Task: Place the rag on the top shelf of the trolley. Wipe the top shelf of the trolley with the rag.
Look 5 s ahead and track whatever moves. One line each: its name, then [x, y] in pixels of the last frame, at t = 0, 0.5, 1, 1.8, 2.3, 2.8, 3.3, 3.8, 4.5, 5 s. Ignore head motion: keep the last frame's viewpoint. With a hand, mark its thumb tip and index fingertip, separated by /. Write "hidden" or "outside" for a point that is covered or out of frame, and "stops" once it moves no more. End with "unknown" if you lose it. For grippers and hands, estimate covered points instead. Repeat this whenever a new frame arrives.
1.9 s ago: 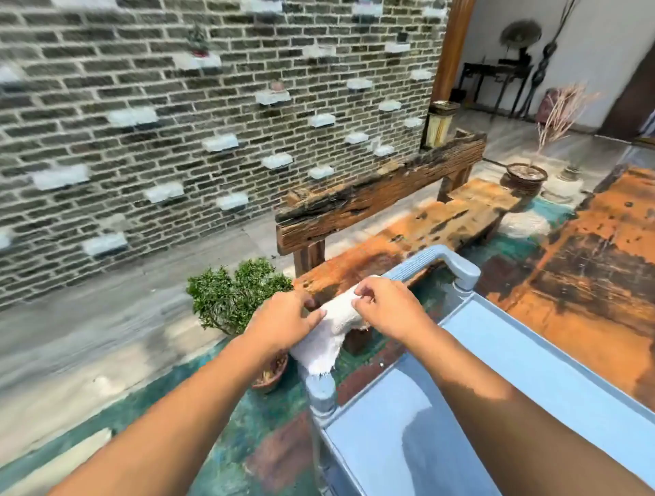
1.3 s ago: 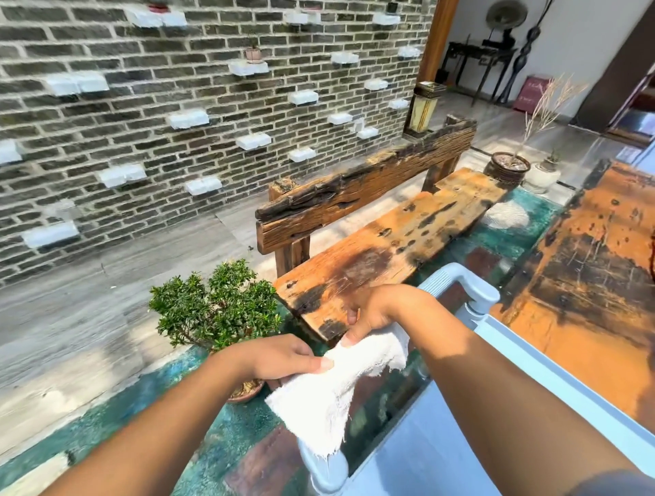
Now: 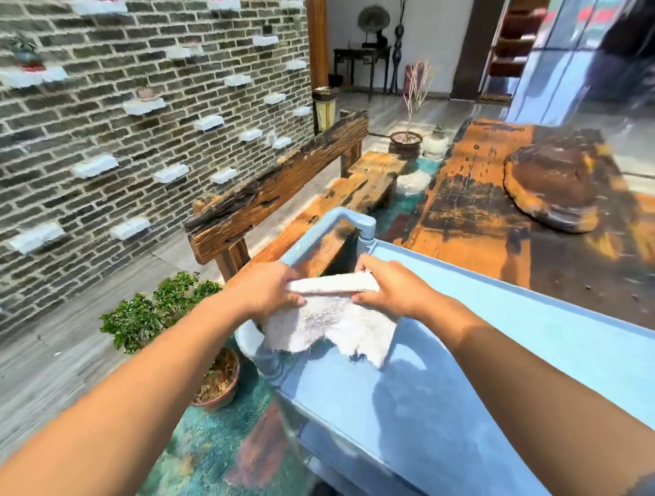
white rag: [330, 315] [389, 356] [360, 395] [360, 380] [364, 385] [382, 358] [419, 318] [444, 299] [424, 399] [478, 447]
left hand: [308, 302]/[293, 297] [352, 336]/[341, 334] [337, 349]/[333, 345] [356, 310]/[359, 315] [390, 294]/[393, 278] [389, 287]/[389, 275] [387, 293]/[388, 275] [389, 306]/[396, 288] [400, 311]/[407, 293] [406, 308]/[403, 290]
right hand: [353, 298]/[360, 281] [434, 363]/[440, 361] [396, 387]/[404, 386] [331, 415]/[340, 369] [331, 414]/[333, 367] [351, 373]/[351, 338] [382, 323]/[388, 301] [405, 289]/[424, 272] [384, 398]/[400, 364] [434, 464]/[442, 415]

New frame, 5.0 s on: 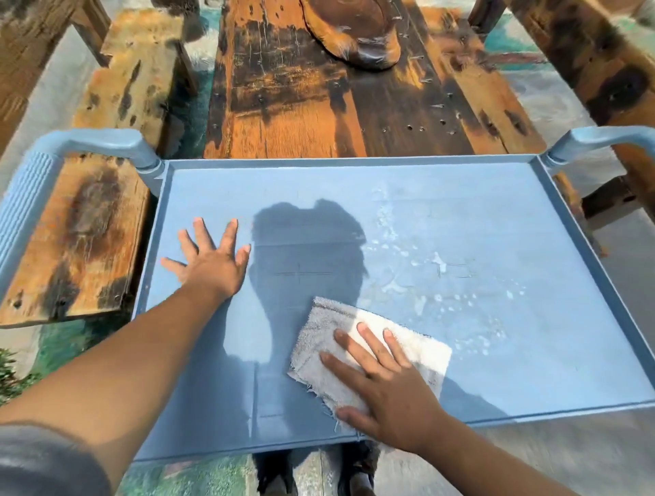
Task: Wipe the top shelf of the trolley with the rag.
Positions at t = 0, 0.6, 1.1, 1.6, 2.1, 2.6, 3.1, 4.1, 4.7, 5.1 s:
white rag: [368, 363] [370, 344] [346, 213] [360, 225] [392, 339] [455, 350] [454, 347] [403, 199] [469, 312] [497, 342]
left hand: [244, 245]/[232, 221] [293, 274]/[283, 246] [301, 273]/[292, 240] [301, 266]/[292, 231] [301, 263]/[294, 232] [296, 261]/[283, 235] [355, 274]/[346, 250] [358, 295]/[364, 261] [357, 293]/[361, 261] [372, 293]/[367, 255]
right hand: [337, 410]/[327, 354] [341, 392]/[317, 341] [307, 231]/[302, 194] [315, 224]/[332, 192] [339, 349]/[355, 297] [426, 395]/[406, 340] [436, 402]/[411, 353] [360, 203]/[371, 174] [411, 315]/[439, 279] [447, 376]/[456, 318]

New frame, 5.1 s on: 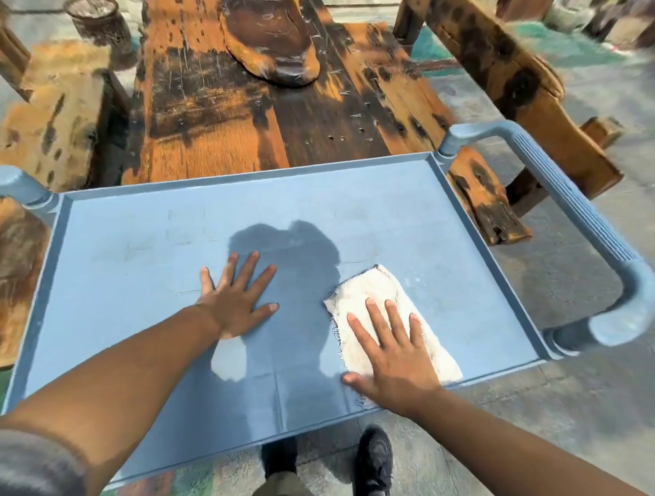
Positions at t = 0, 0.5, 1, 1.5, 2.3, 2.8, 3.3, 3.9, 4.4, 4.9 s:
white rag: [389, 335] [402, 334] [383, 280] [366, 203] [415, 314] [439, 330] [432, 324] [393, 221] [395, 192] [423, 247]
left hand: [276, 303]/[272, 267] [304, 298]/[306, 288] [325, 269]/[323, 236] [325, 268]/[320, 235] [324, 259]/[319, 230] [323, 275]/[319, 261] [363, 301]/[358, 256] [361, 276]/[350, 240] [360, 271]/[350, 236] [361, 270]/[351, 234]
right hand: [344, 374]/[355, 317] [374, 379]/[355, 328] [362, 311]/[343, 270] [334, 209]/[341, 181] [375, 329]/[390, 288] [423, 359]/[405, 316] [423, 369]/[398, 314] [369, 237]/[371, 204] [368, 195]/[397, 171] [401, 247]/[435, 226]

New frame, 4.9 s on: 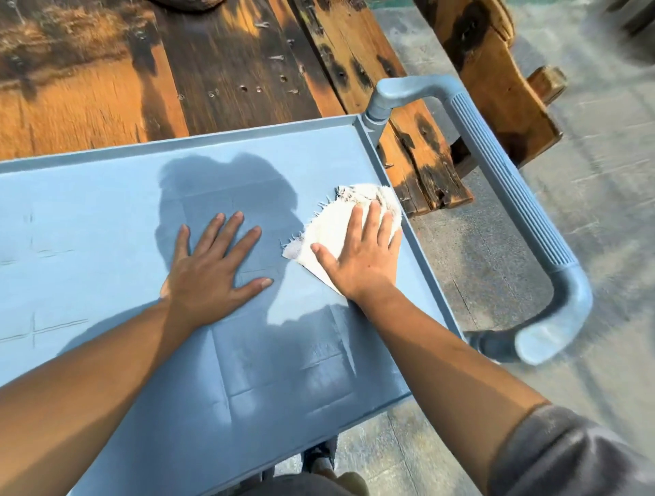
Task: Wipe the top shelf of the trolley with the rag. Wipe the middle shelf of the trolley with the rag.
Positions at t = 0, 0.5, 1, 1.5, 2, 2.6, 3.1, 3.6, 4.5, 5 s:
white rag: [346, 237] [396, 341] [397, 337] [331, 376] outside outside outside outside outside [121, 478]
left hand: [267, 277]/[254, 228] [267, 268]/[254, 225] [109, 455]/[90, 405] [52, 489]/[28, 437] outside outside outside outside outside [65, 479]/[69, 470]
right hand: [318, 241]/[361, 209] [371, 355]/[416, 313] [370, 354]/[414, 314] [285, 388]/[345, 352] outside/[62, 476] outside outside outside outside [155, 442]/[156, 446]

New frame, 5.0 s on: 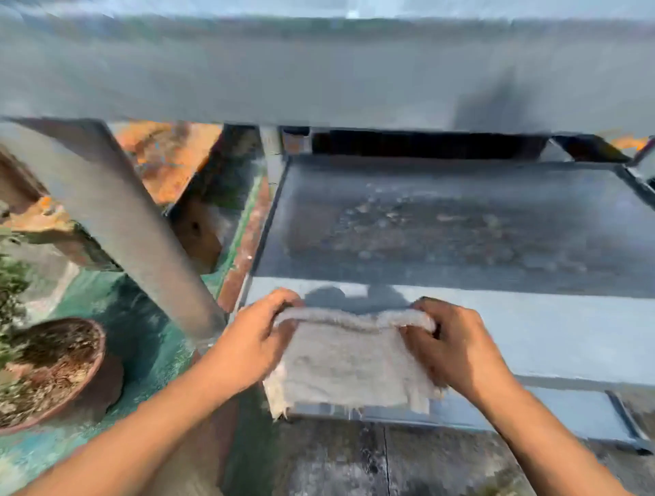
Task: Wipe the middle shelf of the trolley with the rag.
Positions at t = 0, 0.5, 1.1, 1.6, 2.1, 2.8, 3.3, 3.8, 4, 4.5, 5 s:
white rag: [353, 360] [338, 326] [324, 317] [328, 217] [358, 190] [388, 283] [450, 320] [412, 241] [404, 210] [432, 193] [455, 264]
left hand: [295, 316]/[302, 308] [287, 292]/[291, 276] [297, 269]/[293, 250] [334, 301]/[319, 256] [335, 299]/[325, 255] [312, 274]/[312, 249] [333, 270]/[322, 254] [379, 249]/[364, 221] [387, 260]/[373, 221] [390, 264]/[380, 234] [383, 261]/[377, 234]
right hand: [411, 329]/[412, 335] [387, 297]/[397, 296] [300, 329]/[279, 311] [298, 225]/[290, 200] [327, 185]/[336, 166] [349, 291]/[346, 252] [449, 344]/[415, 307] [383, 257]/[371, 221] [376, 216]/[374, 189] [396, 186]/[419, 172] [416, 266]/[432, 231]

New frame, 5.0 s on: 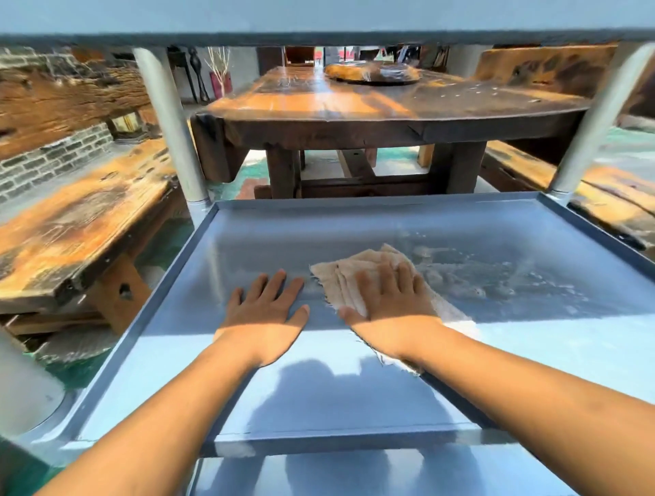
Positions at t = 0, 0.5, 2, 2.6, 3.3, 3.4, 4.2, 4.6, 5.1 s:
white rag: [387, 302] [458, 353] [433, 231] [506, 317] [494, 299] [471, 274] [473, 223] [517, 280] [587, 341]
left hand: [304, 304]/[301, 275] [301, 298]/[292, 284] [369, 304]/[352, 270] [369, 297]/[349, 268] [445, 315]/[427, 267] [448, 316]/[428, 267] [444, 314]/[430, 272] [434, 303]/[418, 270] [418, 294]/[410, 279]
right hand: [341, 307]/[360, 267] [461, 392]/[422, 335] [396, 229]/[420, 214] [473, 345]/[464, 293] [486, 336]/[455, 287] [459, 303]/[438, 258] [433, 221]/[466, 208] [470, 288]/[499, 256] [614, 382]/[568, 326]

